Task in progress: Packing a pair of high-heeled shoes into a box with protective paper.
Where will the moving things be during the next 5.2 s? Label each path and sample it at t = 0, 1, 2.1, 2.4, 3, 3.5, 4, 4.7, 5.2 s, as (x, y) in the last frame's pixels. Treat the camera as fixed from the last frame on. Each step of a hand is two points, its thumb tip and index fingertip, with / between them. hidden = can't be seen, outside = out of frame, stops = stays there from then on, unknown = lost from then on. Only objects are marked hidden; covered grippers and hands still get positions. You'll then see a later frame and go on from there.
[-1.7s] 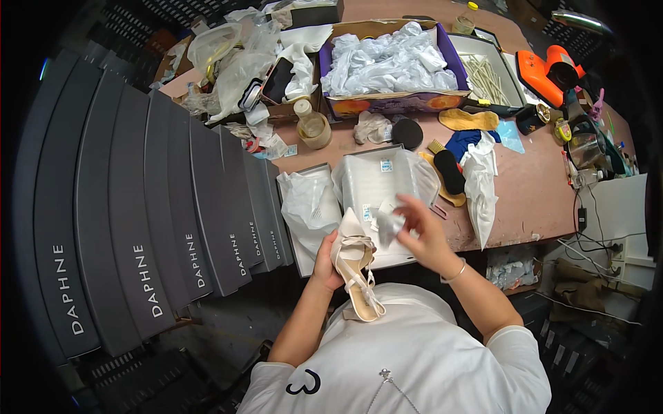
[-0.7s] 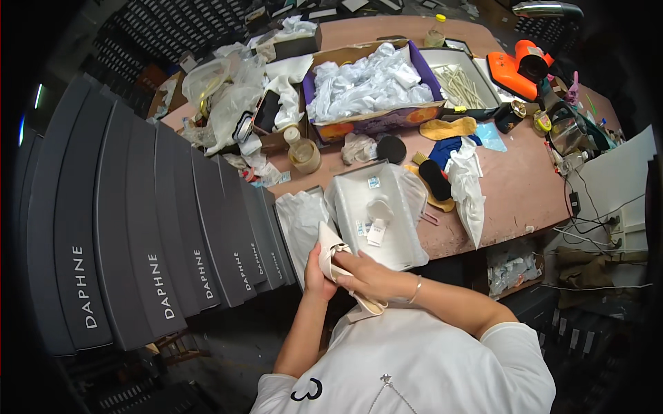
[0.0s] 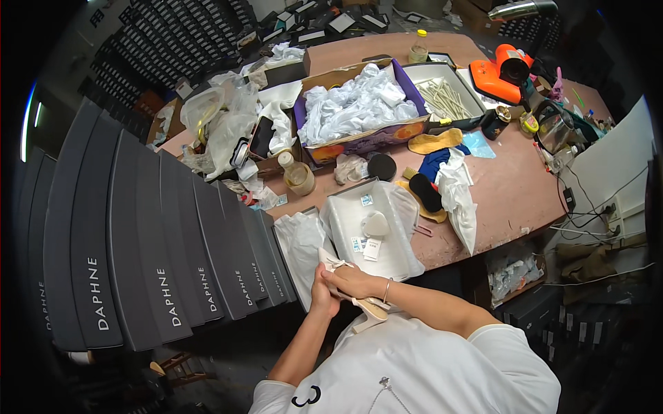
cream high-heeled slingback shoe: (347, 284) (347, 287) (355, 280) (346, 278) (363, 291) (336, 277) (349, 270) (316, 245) (336, 247)
translucent plastic toe insert: (375, 225) (375, 225) (375, 225) (375, 225) (370, 230) (365, 235) (350, 265) hidden hidden
left hand: (321, 261)/(339, 258) (328, 254)/(340, 252) (337, 276)/(360, 272) (329, 274)/(353, 268) (349, 271)/(362, 269) (321, 272)/(340, 267) (334, 270)/(359, 263) (303, 236)/(326, 233) (308, 245)/(333, 232)
right hand: (323, 273)/(335, 287) (350, 295)/(352, 297) (362, 256)/(366, 251) (378, 217)/(380, 210) (346, 259)/(332, 235) (360, 248)/(362, 229) (350, 277)/(361, 261) (353, 263)/(349, 223) (374, 254)/(359, 255)

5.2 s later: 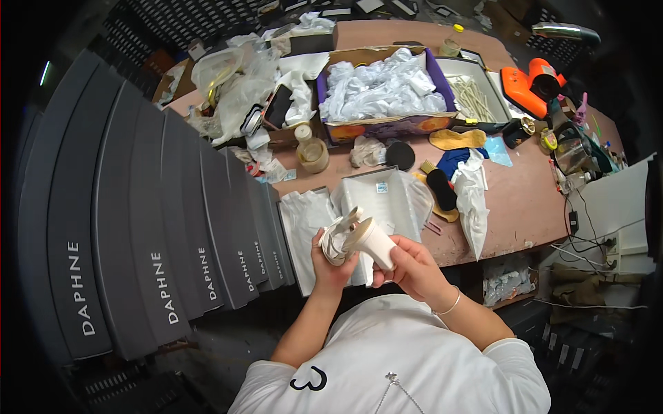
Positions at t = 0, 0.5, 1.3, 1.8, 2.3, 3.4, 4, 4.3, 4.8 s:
cream high-heeled slingback shoe: (352, 238) (359, 236) (361, 240) (370, 238) (390, 201) stops
cream high-heeled slingback shoe: hidden hidden hidden hidden hidden (408, 236) (383, 221) (356, 273) (361, 283)
white tissue shoe wrapper: (471, 202) (471, 202) (471, 202) (471, 202) (471, 202) (359, 256) (313, 216) stops
left hand: (316, 229)/(344, 218) (302, 254)/(327, 246) (313, 257)/(344, 265) (318, 242)/(342, 258) (399, 254)/(396, 239) (311, 258)/(318, 265) (325, 239)/(322, 224) (324, 245)/(361, 245) (331, 256)/(362, 254)
right hand: (393, 251)/(375, 250) (414, 228)/(393, 236) (414, 231)/(405, 240) (433, 241)/(444, 214) (466, 220)/(472, 205) (403, 240)/(399, 220) (397, 266)/(400, 245) (367, 278)/(361, 268) (358, 278)/(352, 269)

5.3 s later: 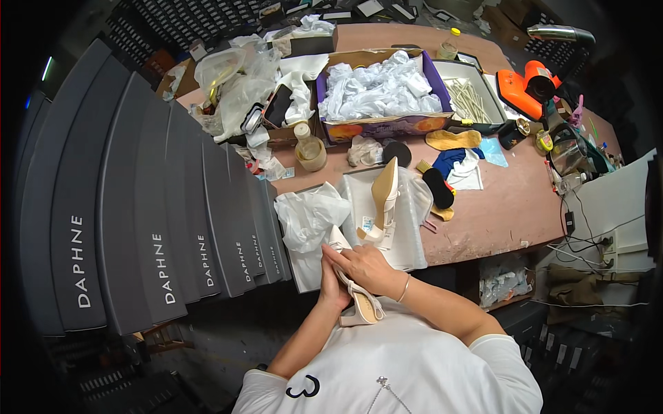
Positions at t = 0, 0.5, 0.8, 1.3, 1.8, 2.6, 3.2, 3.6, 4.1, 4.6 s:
translucent plastic toe insert: hidden (342, 263) (396, 251) (396, 251) (396, 251) (396, 251) (396, 251) (367, 252) (346, 266) hidden
left hand: (320, 248)/(350, 245) (318, 245)/(347, 243) (320, 250)/(345, 247) (322, 247)/(345, 241) (315, 231)/(335, 236) (316, 241)/(336, 237) (318, 245)/(343, 245) (318, 247)/(341, 245) (320, 241)/(342, 239) (322, 243)/(348, 243)
right hand: (347, 269)/(330, 248) (358, 268)/(357, 260) (354, 271)/(356, 266) (331, 262)/(337, 265) (319, 267)/(337, 281) (381, 225)/(381, 210) (353, 285)/(355, 280) (362, 257)/(364, 247) (359, 268)/(352, 251) (397, 252)/(392, 241)

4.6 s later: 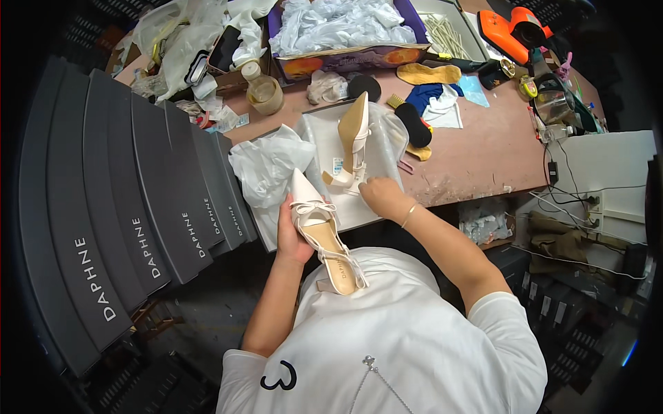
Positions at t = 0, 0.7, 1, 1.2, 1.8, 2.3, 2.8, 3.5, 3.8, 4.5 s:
cream high-heeled slingback shoe: (353, 141) (353, 141) (353, 141) (355, 134) (343, 151) (336, 156) (317, 178) (304, 174) (306, 183) (312, 195)
cream high-heeled slingback shoe: (323, 232) (323, 231) (339, 219) (382, 199) (441, 165) (442, 153) (374, 161) (367, 158) (365, 174) (369, 188)
left hand: (284, 196)/(314, 193) (296, 205)/(326, 198) (317, 199)/(340, 191) (353, 183)/(344, 166) (335, 167)/(336, 156) (317, 161)/(348, 162) (294, 184)/(336, 179) (295, 182)/(326, 175) (305, 192)/(337, 176) (314, 208)/(343, 202)
right hand: (370, 198)/(363, 186) (328, 229)/(326, 214) (338, 207)/(341, 177) (386, 186)/(383, 166) (445, 173)/(456, 166) (444, 183)/(444, 165) (403, 172)/(375, 163) (391, 191)/(370, 166) (391, 193)/(370, 192) (376, 214)/(360, 220)

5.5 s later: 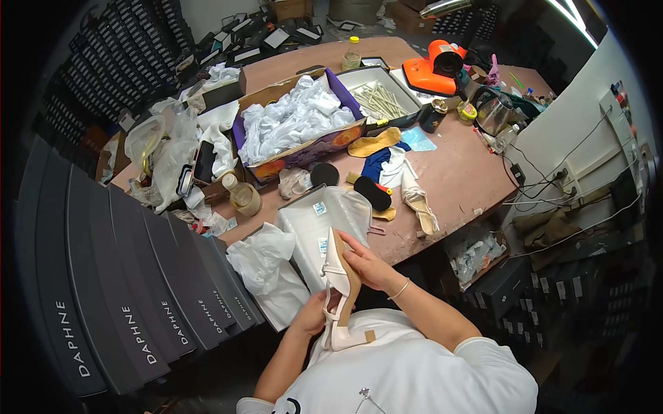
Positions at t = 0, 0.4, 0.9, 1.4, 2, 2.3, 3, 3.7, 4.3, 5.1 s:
cream high-heeled slingback shoe: (340, 290) (319, 302) (335, 302) (343, 294) (332, 302) (326, 304) (331, 300) (333, 290) (344, 299) (339, 298)
yellowish wiping cloth: (383, 213) (383, 213) (383, 213) (380, 173) (327, 190) (222, 175) (240, 157) (232, 182) (346, 290) (325, 283)
black oval pad: (372, 193) (372, 193) (389, 160) stops
left hand: (332, 286)/(344, 288) (295, 269)/(312, 255) (308, 274)/(318, 256) (314, 271)/(319, 252) (292, 286)/(305, 264) (283, 296)/(299, 271) (285, 291)/(303, 268) (291, 283)/(304, 262) (306, 281)/(320, 263) (306, 285)/(311, 263)
right hand: (342, 253)/(336, 235) (352, 235)/(349, 210) (370, 187)/(363, 178) (363, 165)/(358, 164) (299, 181)/(291, 178) (236, 181)/(227, 175) (252, 167)/(240, 154) (242, 183)/(229, 175) (353, 282)/(347, 278) (339, 289)/(336, 288)

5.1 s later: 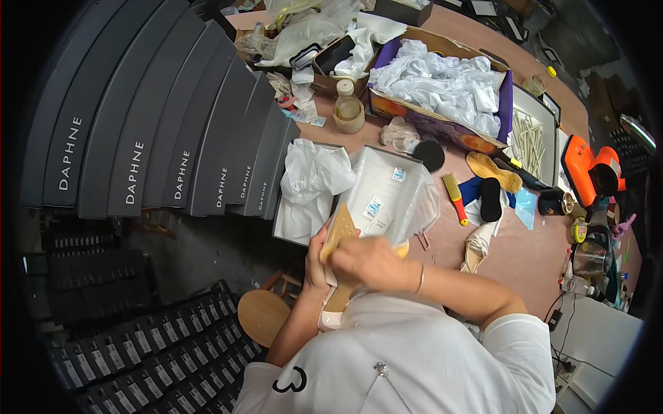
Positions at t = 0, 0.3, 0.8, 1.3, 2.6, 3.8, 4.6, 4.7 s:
cream high-heeled slingback shoe: (338, 261) (341, 266) (342, 269) (331, 250) (340, 254) (313, 186) stops
cream high-heeled slingback shoe: (478, 246) (478, 246) (478, 246) (478, 246) (478, 246) (472, 247) (357, 253) (355, 251)
yellowish wiping cloth: (334, 246) (340, 217) (353, 225) (325, 289) (339, 265) (469, 324) (360, 159) (365, 149)
left hand: (322, 228)/(344, 215) (320, 227)/(344, 215) (324, 231)/(355, 229) (305, 217)/(328, 213) (323, 216)/(352, 215) (459, 274)/(463, 243) (340, 203)/(373, 204) (338, 200)/(371, 201)
right hand: (340, 262)/(338, 258) (348, 259)/(347, 256) (360, 262)/(360, 257) (338, 298)/(329, 292) (355, 252)/(354, 247) (501, 304)/(494, 304) (368, 154)/(367, 158) (368, 149)/(367, 153)

